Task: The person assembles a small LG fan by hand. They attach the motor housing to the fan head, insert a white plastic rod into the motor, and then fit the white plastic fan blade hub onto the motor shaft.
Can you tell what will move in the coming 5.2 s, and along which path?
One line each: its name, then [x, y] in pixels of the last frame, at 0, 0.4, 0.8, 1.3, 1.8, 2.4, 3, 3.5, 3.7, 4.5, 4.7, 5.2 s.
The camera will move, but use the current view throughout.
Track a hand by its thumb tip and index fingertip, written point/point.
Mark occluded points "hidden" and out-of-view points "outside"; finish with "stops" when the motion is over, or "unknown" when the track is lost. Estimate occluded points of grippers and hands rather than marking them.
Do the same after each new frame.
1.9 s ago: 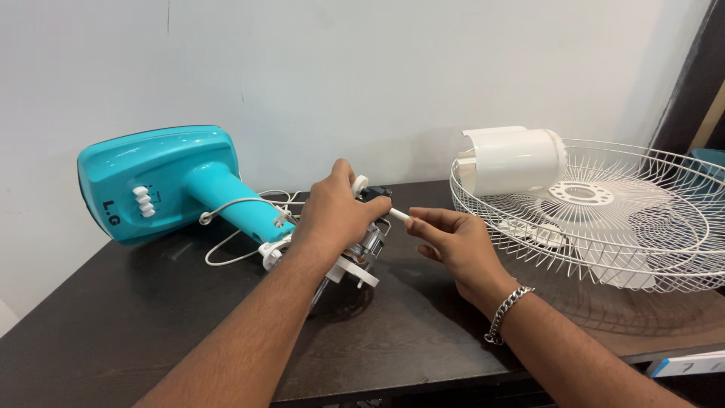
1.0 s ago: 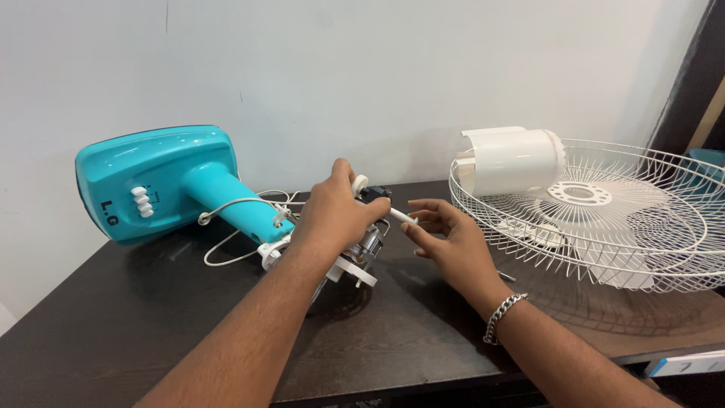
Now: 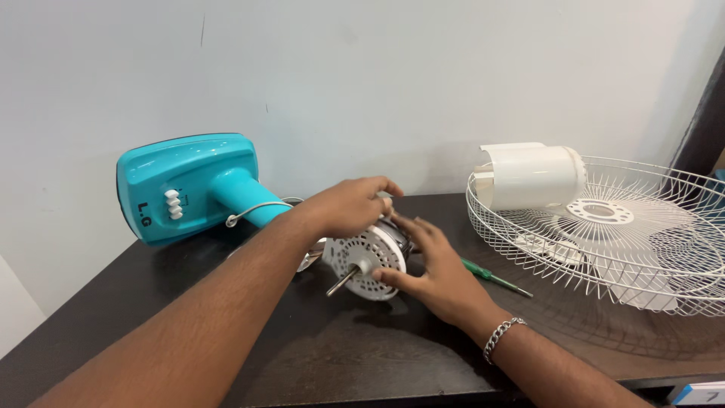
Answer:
teal LG fan base and neck: [207, 192] [207, 192] [207, 192] [209, 195] [193, 190] [191, 197] [198, 202] [203, 198] [207, 199] [207, 201] [208, 201] [202, 204]
left hand: [384, 205]/[394, 194] [304, 162]/[296, 157] [290, 225]/[294, 236] [310, 218]/[305, 228] [300, 203]/[272, 213] [309, 204]/[270, 224] [322, 204]/[333, 215] [320, 208]/[344, 214] [324, 223]/[334, 218] [356, 217]/[360, 230] [352, 214]/[360, 230] [329, 210]/[356, 230]
right hand: [376, 276]/[396, 210] [376, 266]/[390, 224] [367, 256]/[388, 219] [377, 250]/[384, 222] [386, 248]/[391, 224] [387, 248]/[393, 223] [387, 248]/[393, 220] [382, 243]/[393, 221] [383, 242]/[391, 222] [385, 244]/[392, 223] [390, 241]/[393, 223] [374, 261]/[398, 225]

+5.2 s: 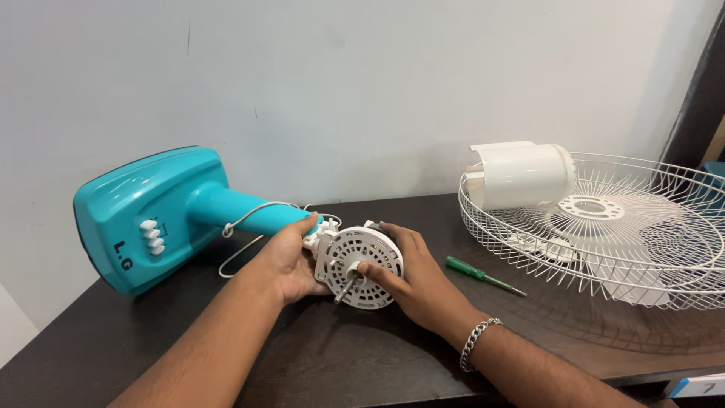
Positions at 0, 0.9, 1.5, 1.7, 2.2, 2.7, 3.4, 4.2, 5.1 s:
teal LG fan base and neck: [182, 214] [181, 214] [185, 207] [181, 209] [173, 209] [178, 212] [178, 208] [151, 194] [152, 188]
fan motor with white perforated plate: [364, 264] [364, 259] [366, 256] [363, 256] [360, 259] [360, 261] [359, 262] [311, 211] [311, 221]
white cylindrical motor housing: [521, 175] [521, 175] [518, 168] [513, 166] [530, 125] [513, 105] [452, 176] [453, 187] [419, 209]
left hand: [315, 215]/[344, 234] [350, 213]/[348, 229] [346, 214]/[350, 225] [343, 215]/[346, 227] [337, 219]/[340, 228] [344, 215]/[349, 230] [335, 223]/[343, 235] [269, 173]/[301, 186] [271, 175]/[303, 186]
right hand: [360, 265]/[384, 227] [441, 181]/[480, 144] [475, 184]/[498, 144] [485, 170]/[501, 139] [597, 92]/[545, 113] [526, 103]/[478, 127] [442, 203]/[458, 171] [480, 231]/[461, 134] [439, 262]/[427, 171]

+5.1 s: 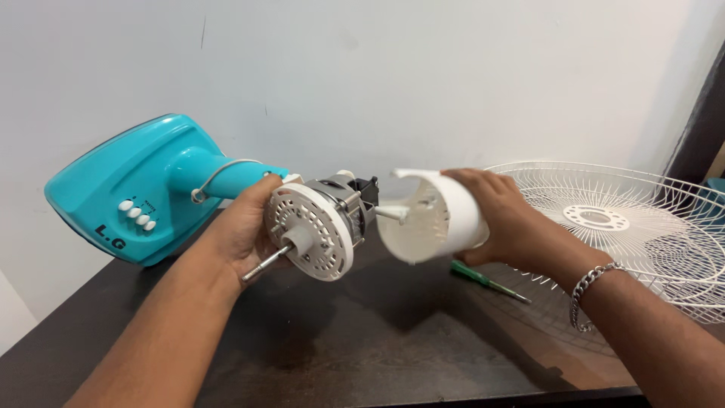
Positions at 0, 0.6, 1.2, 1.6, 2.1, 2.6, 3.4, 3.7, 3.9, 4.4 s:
teal LG fan base and neck: [162, 188] [186, 190] [187, 182] [193, 180] [184, 187] [213, 173] [270, 171] [266, 175] [263, 178] [270, 173]
fan motor with white perforated plate: [321, 224] [334, 253] [340, 271] [336, 289] [344, 294] [345, 286] [336, 253] [338, 245] [343, 245] [350, 250]
white cylindrical motor housing: [433, 215] [394, 231] [385, 256] [378, 260] [386, 258] [390, 258] [394, 239] [394, 235] [396, 229] [401, 235]
left hand: [282, 177]/[314, 188] [314, 200]/[335, 217] [329, 212]/[338, 235] [330, 209]/[331, 241] [365, 258]/[264, 227] [381, 299]/[294, 220] [364, 251]/[331, 196] [368, 237]/[345, 202] [373, 236]/[337, 195] [378, 250]/[336, 200]
right hand: [452, 271]/[441, 176] [418, 282]/[382, 192] [407, 305]/[374, 216] [397, 320]/[370, 228] [423, 293]/[412, 208] [421, 271]/[428, 209] [435, 193]/[410, 202] [444, 196]/[420, 191] [448, 193]/[426, 180] [448, 191]/[416, 210]

